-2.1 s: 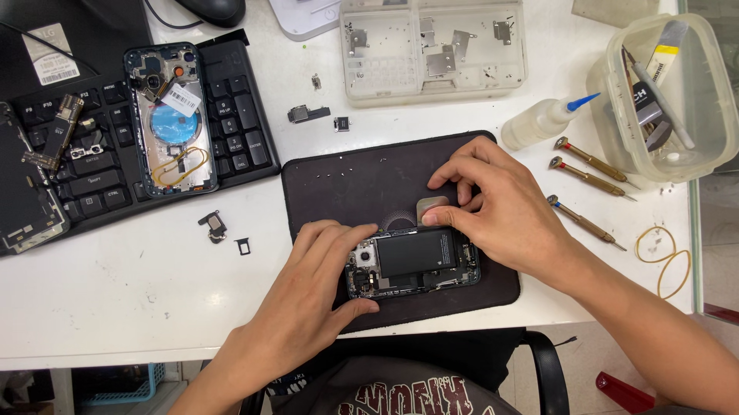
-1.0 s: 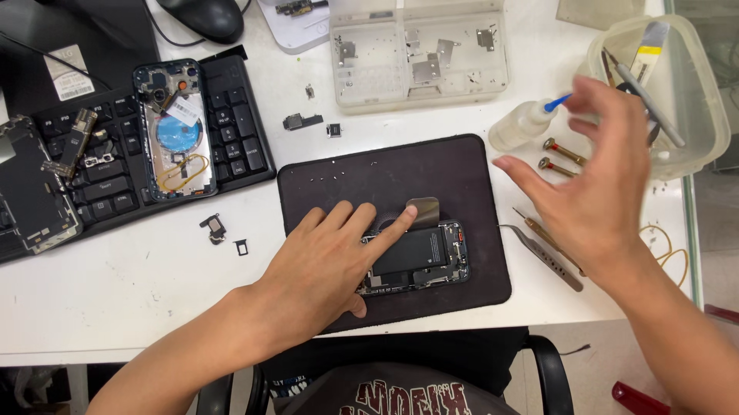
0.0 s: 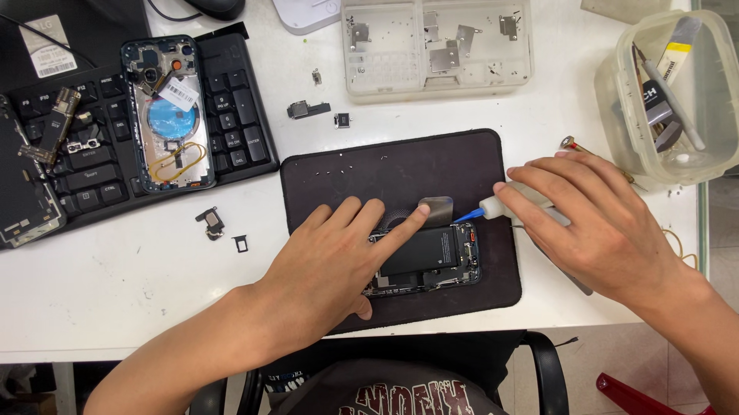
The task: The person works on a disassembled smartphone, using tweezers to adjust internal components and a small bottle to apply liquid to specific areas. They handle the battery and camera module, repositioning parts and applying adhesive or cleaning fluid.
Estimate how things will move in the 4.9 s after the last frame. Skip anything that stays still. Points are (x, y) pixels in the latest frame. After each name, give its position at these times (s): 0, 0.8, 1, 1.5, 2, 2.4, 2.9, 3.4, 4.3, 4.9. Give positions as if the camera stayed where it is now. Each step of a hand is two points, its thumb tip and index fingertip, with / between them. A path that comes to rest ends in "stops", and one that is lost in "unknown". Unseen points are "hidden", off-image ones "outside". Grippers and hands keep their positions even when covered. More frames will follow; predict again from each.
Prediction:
squeeze bottle with blue nozzle: (515, 202) (507, 205) (507, 205) (508, 210) (508, 211) (508, 212) (536, 194) (549, 119) stops
left hand: (365, 316)/(425, 210) (366, 317)/(428, 210) (365, 317)/(427, 210) (366, 318)/(427, 210) (366, 319)/(426, 212) (364, 320)/(426, 213) (364, 317)/(429, 213) (364, 311)/(433, 231) (379, 313)/(384, 219) (379, 315)/(382, 218)
right hand: (526, 214)/(504, 189) (521, 214)/(489, 198) (522, 217)/(492, 200) (524, 218)/(491, 201) (524, 219)/(490, 201) (524, 221)/(490, 204) (530, 210)/(524, 175) (531, 141)/(583, 90) (442, 230)/(431, 210) (435, 216)/(435, 202)

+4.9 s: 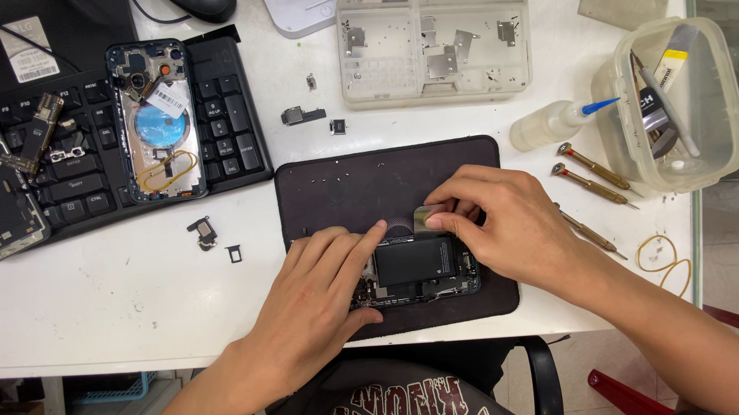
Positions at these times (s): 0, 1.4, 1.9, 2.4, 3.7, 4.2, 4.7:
left hand: (376, 323)/(380, 226) (378, 325)/(384, 239) (378, 323)/(384, 247) (375, 317)/(382, 247) (376, 317)/(382, 251) stops
right hand: (432, 222)/(432, 208) (432, 228)/(429, 211) (435, 226)/(425, 210) (428, 227)/(430, 195) (428, 243)/(416, 229) (411, 305)/(398, 257) (400, 302)/(405, 257)

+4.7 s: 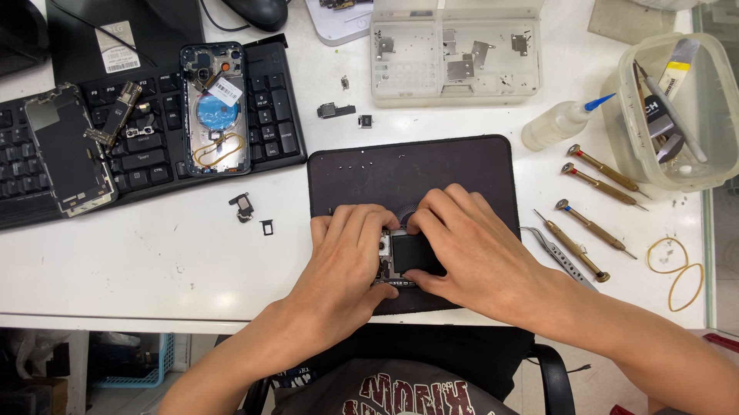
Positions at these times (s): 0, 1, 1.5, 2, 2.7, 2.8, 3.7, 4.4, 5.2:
opened smartphone with black battery: (423, 256) (424, 257) (423, 256) (426, 261) (429, 259) (428, 259) (430, 262) (423, 269) (424, 274)
thin metal pry card: hidden hidden hidden (446, 221) (454, 221) (453, 222) (451, 224) (450, 233) (454, 240)
left hand: (390, 294)/(393, 228) (386, 292)/(387, 233) (387, 292)/(392, 230) (384, 292)/(403, 235) (385, 293)/(408, 231) (385, 294)/(408, 230) (394, 303)/(418, 233) (406, 305)/(418, 239) (406, 303)/(403, 247)
right hand: (411, 280)/(418, 238) (414, 281)/(426, 239) (416, 277)/(423, 232) (435, 233)/(429, 208) (453, 218)/(445, 211) (451, 220)/(443, 211) (450, 229)/(458, 200) (447, 238)/(453, 204) (445, 247)/(455, 208)

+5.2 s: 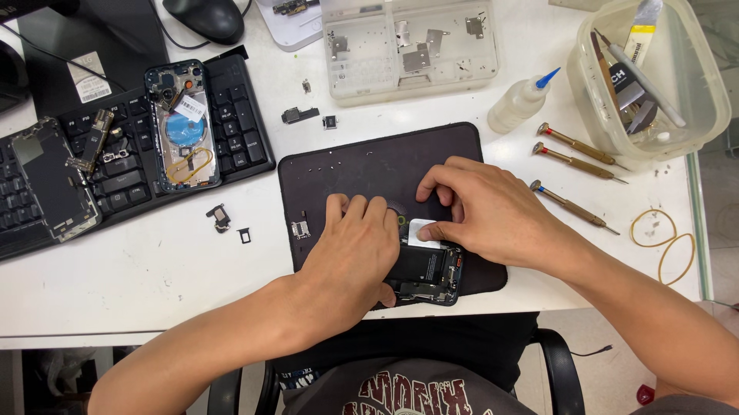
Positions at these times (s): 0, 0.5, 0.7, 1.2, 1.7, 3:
thin metal pry card: (425, 233) (425, 233) (423, 230) (423, 231) (422, 234) (485, 207)
left hand: (385, 300)/(376, 245) (381, 296)/(381, 245) (381, 295)/(378, 247) (383, 296)/(376, 243) (383, 299)/(376, 248) (381, 290)/(392, 254)
right hand: (416, 240)/(425, 201) (419, 237)/(425, 223) (418, 233)/(426, 221) (419, 237)/(425, 227) (420, 239)/(423, 227) (488, 207)/(487, 182)

